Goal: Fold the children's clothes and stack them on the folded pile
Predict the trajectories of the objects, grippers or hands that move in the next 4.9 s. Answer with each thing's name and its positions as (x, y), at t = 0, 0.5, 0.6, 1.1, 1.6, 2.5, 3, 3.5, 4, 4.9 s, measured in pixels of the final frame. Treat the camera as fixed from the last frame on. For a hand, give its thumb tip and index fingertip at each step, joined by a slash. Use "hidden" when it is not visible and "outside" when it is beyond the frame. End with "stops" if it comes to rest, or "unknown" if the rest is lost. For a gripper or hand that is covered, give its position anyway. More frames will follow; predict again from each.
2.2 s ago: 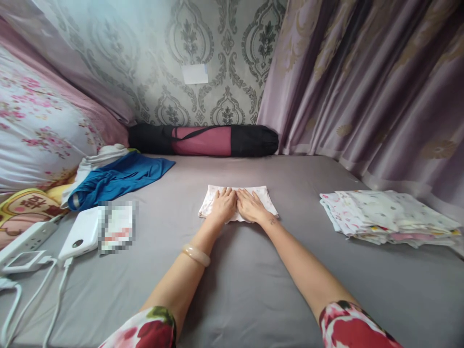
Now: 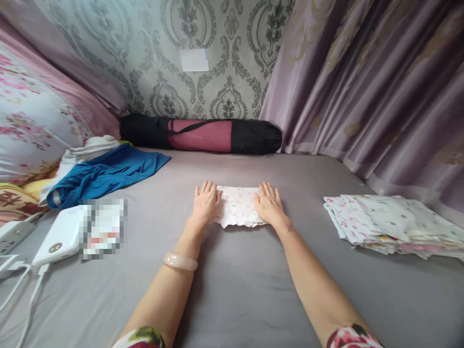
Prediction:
left hand: (220, 193)/(218, 186) (225, 198)/(226, 194) (221, 195)/(225, 192) (199, 186)/(203, 182) (191, 187)/(191, 182) (191, 188)/(191, 183) (191, 187)/(192, 183) (191, 188)/(191, 183) (191, 187)/(193, 181) (127, 219)/(136, 216)
right hand: (255, 195)/(260, 186) (246, 201)/(249, 191) (247, 201)/(249, 191) (233, 199)/(238, 189) (229, 199)/(234, 189) (213, 197)/(219, 188) (210, 197)/(215, 188) (206, 197)/(212, 188) (198, 198)/(203, 187) (221, 204)/(225, 192)

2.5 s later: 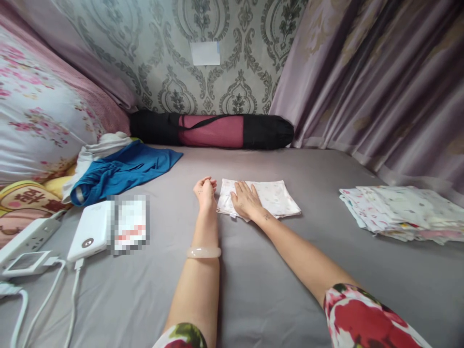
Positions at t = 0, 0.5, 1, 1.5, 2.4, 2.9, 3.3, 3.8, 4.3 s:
left hand: (211, 183)/(211, 178) (211, 182)/(211, 178) (211, 183)/(211, 178) (211, 182)/(212, 176) (155, 214)/(161, 211) (123, 232)/(130, 224) (127, 231)/(133, 225) (191, 213)/(196, 210) (242, 200)/(245, 196)
right hand: (232, 192)/(236, 183) (230, 191)/(232, 183) (225, 192)/(229, 183) (217, 193)/(220, 183) (241, 198)/(243, 187) (241, 198)/(242, 187) (244, 195)/(245, 185) (247, 196)/(249, 185) (262, 191)/(264, 183)

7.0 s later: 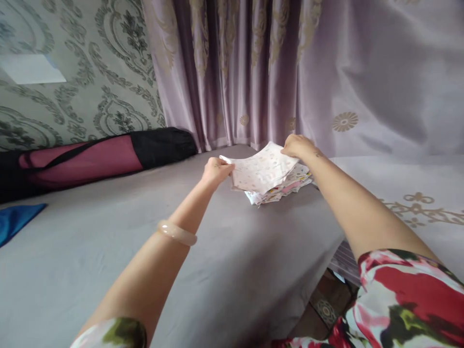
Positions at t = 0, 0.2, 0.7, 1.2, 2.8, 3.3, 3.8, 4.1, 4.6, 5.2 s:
small white patterned children's garment: (262, 169) (278, 164) (283, 160) (278, 164) hidden (187, 182) stops
blue Pepsi T-shirt: (16, 220) (16, 220) (16, 220) (16, 220) (16, 220) (16, 220) outside outside outside outside
left hand: (234, 167)/(231, 171) (251, 165)/(251, 170) (258, 167)/(259, 171) (261, 177)/(258, 180) (153, 225)/(151, 229) (63, 248)/(60, 254) outside outside outside (10, 205)/(19, 195)
right hand: (283, 152)/(284, 149) (297, 149)/(298, 145) (302, 146)/(303, 144) (300, 158)/(299, 157) unknown

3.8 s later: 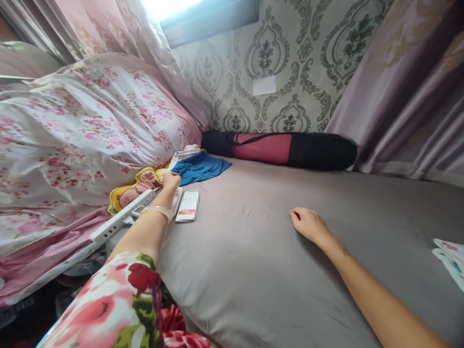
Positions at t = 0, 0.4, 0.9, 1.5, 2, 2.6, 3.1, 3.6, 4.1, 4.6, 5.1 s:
blue Pepsi T-shirt: (199, 168) (198, 167) (204, 166) (244, 167) (288, 189) (326, 196) (309, 213) (300, 213) (318, 215) (327, 212) (332, 213)
left hand: (181, 179)/(181, 176) (171, 178)/(167, 172) (178, 163)/(178, 162) (235, 162)/(237, 158) (299, 175)/(296, 180) (289, 180)/(289, 175) (300, 197)/(301, 195) unknown
right hand: (294, 214)/(290, 218) (288, 210)/(285, 213) (288, 209)/(285, 212) (288, 210)/(285, 212) (303, 204)/(315, 189) (362, 190)/(366, 194) (331, 206)/(325, 200) (302, 198)/(299, 196) (349, 188)/(348, 196) (353, 181)/(354, 191) (362, 180)/(362, 191)

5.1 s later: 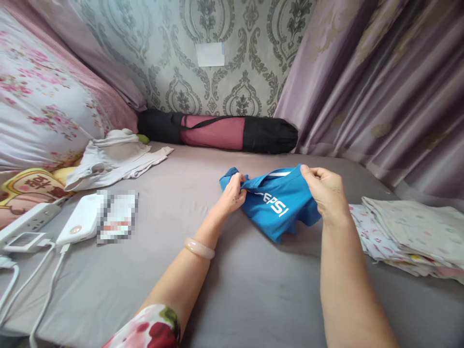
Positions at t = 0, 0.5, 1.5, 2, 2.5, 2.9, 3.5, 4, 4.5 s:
blue Pepsi T-shirt: (276, 201) (275, 206) (264, 169) (262, 165) (262, 133) (268, 140) (261, 149) (269, 145) (271, 194)
left hand: (242, 191)/(247, 182) (241, 177)/(243, 181) (184, 95)/(189, 99) (189, 42)/(193, 52) (192, 51)/(201, 46) (194, 55)/(202, 61) (194, 57)/(202, 62) (169, 29)/(184, 30) unknown
right hand: (300, 164)/(300, 174) (294, 178)/(296, 183) (348, 109)/(343, 112) (388, 9)/(363, 44) (384, 27)/(363, 44) (386, 34)/(362, 49) (376, 37)/(356, 54) (441, 8)/(400, 19) unknown

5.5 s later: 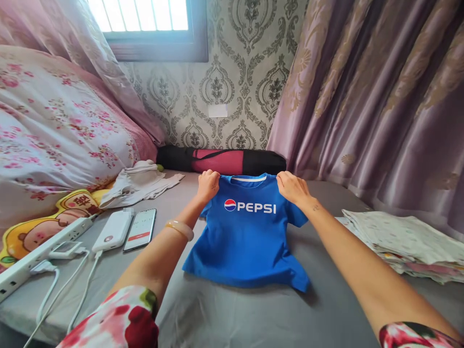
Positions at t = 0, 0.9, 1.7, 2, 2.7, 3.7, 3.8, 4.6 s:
blue Pepsi T-shirt: (246, 230) (247, 245) (246, 245) (244, 241) (248, 240) (250, 243) (251, 244) (247, 238)
left hand: (218, 176)/(221, 178) (225, 190)/(227, 190) (229, 189)/(224, 191) (216, 191)/(209, 196) (213, 190)/(208, 192) (204, 193)/(204, 194) (203, 192)/(203, 194) (200, 192)/(197, 193)
right hand: (278, 177)/(275, 179) (267, 194)/(266, 196) (265, 192)/(266, 195) (283, 196)/(285, 206) (282, 199)/(283, 201) unknown

